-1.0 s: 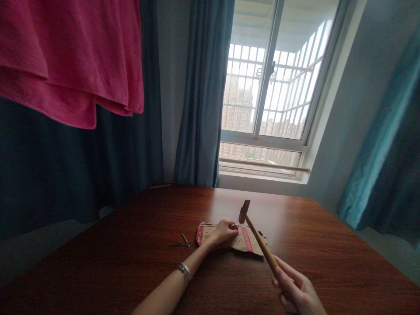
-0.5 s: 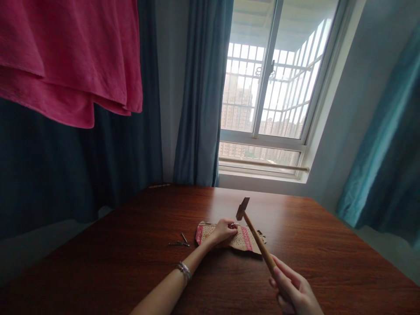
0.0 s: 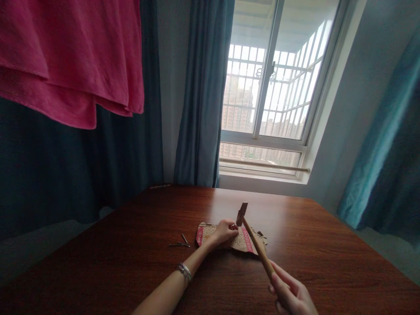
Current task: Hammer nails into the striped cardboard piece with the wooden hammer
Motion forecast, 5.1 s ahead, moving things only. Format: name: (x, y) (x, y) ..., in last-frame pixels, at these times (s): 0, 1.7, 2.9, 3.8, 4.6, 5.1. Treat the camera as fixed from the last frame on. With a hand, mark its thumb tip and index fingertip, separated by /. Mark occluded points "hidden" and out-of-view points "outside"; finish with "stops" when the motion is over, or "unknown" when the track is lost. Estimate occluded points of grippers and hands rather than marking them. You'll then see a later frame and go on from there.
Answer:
wooden-handled hammer: (257, 245) (289, 260) (295, 271) stops
left hand: (237, 231)/(236, 232) (231, 223)/(236, 216) (186, 239)/(182, 237) (189, 233)/(186, 237) (226, 238)/(225, 241) (229, 241)/(229, 244)
right hand: (274, 272)/(267, 261) (299, 291)/(300, 279) (255, 229)/(250, 226) (253, 236)/(248, 234) (232, 241)/(229, 240) (231, 244)/(228, 241)

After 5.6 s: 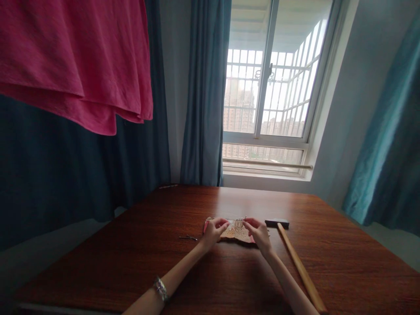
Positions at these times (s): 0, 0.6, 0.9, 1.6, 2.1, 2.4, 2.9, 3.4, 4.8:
wooden-handled hammer: (295, 257) (295, 257) (295, 257) (295, 257) (295, 257) (295, 257) (292, 252) (287, 240) (259, 232)
left hand: (229, 224)/(229, 226) (242, 223)/(244, 208) (240, 222)/(242, 210) (243, 221)/(244, 220) (244, 220)/(244, 220) (243, 220)/(244, 220) (242, 221)/(243, 221) stops
right hand: (244, 222)/(242, 222) (245, 219)/(244, 216) (244, 220)/(243, 217) (243, 222)/(243, 219) (243, 223)/(243, 220) (247, 220)/(247, 218) (298, 267)/(302, 258) (294, 254)/(293, 261) (269, 245)/(266, 235)

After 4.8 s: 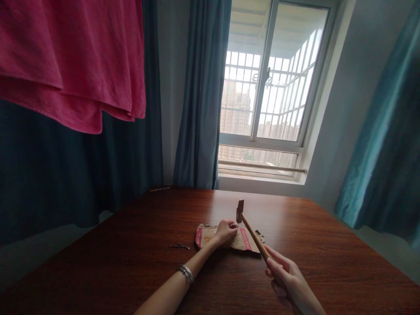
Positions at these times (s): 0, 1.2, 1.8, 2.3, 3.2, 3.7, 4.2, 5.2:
wooden-handled hammer: (257, 241) (258, 239) (261, 239) (259, 243) (260, 243) (289, 250) (295, 254) (298, 263)
left hand: (236, 228)/(237, 228) (236, 228)/(236, 231) (236, 228)/(237, 231) (236, 229)/(237, 232) (237, 229)/(237, 231) (225, 210)/(232, 215) (226, 212)/(232, 215) (227, 214)/(232, 217)
right hand: (268, 256)/(263, 244) (269, 256)/(264, 243) (273, 257)/(267, 244) (269, 258)/(265, 246) (271, 261)/(267, 248) (294, 271)/(293, 257) (306, 278)/(303, 265) (289, 262)/(288, 251)

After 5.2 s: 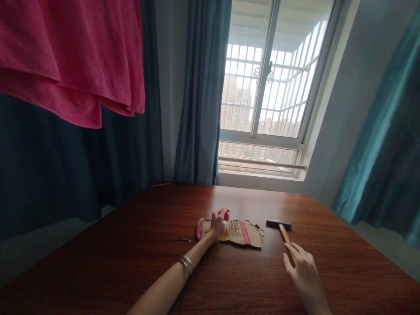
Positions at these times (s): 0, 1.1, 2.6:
left hand: (227, 210)/(232, 213) (227, 207)/(232, 209) (187, 234)/(187, 236)
right hand: (287, 255)/(286, 245) (239, 239)/(240, 222) (239, 239)/(241, 222)

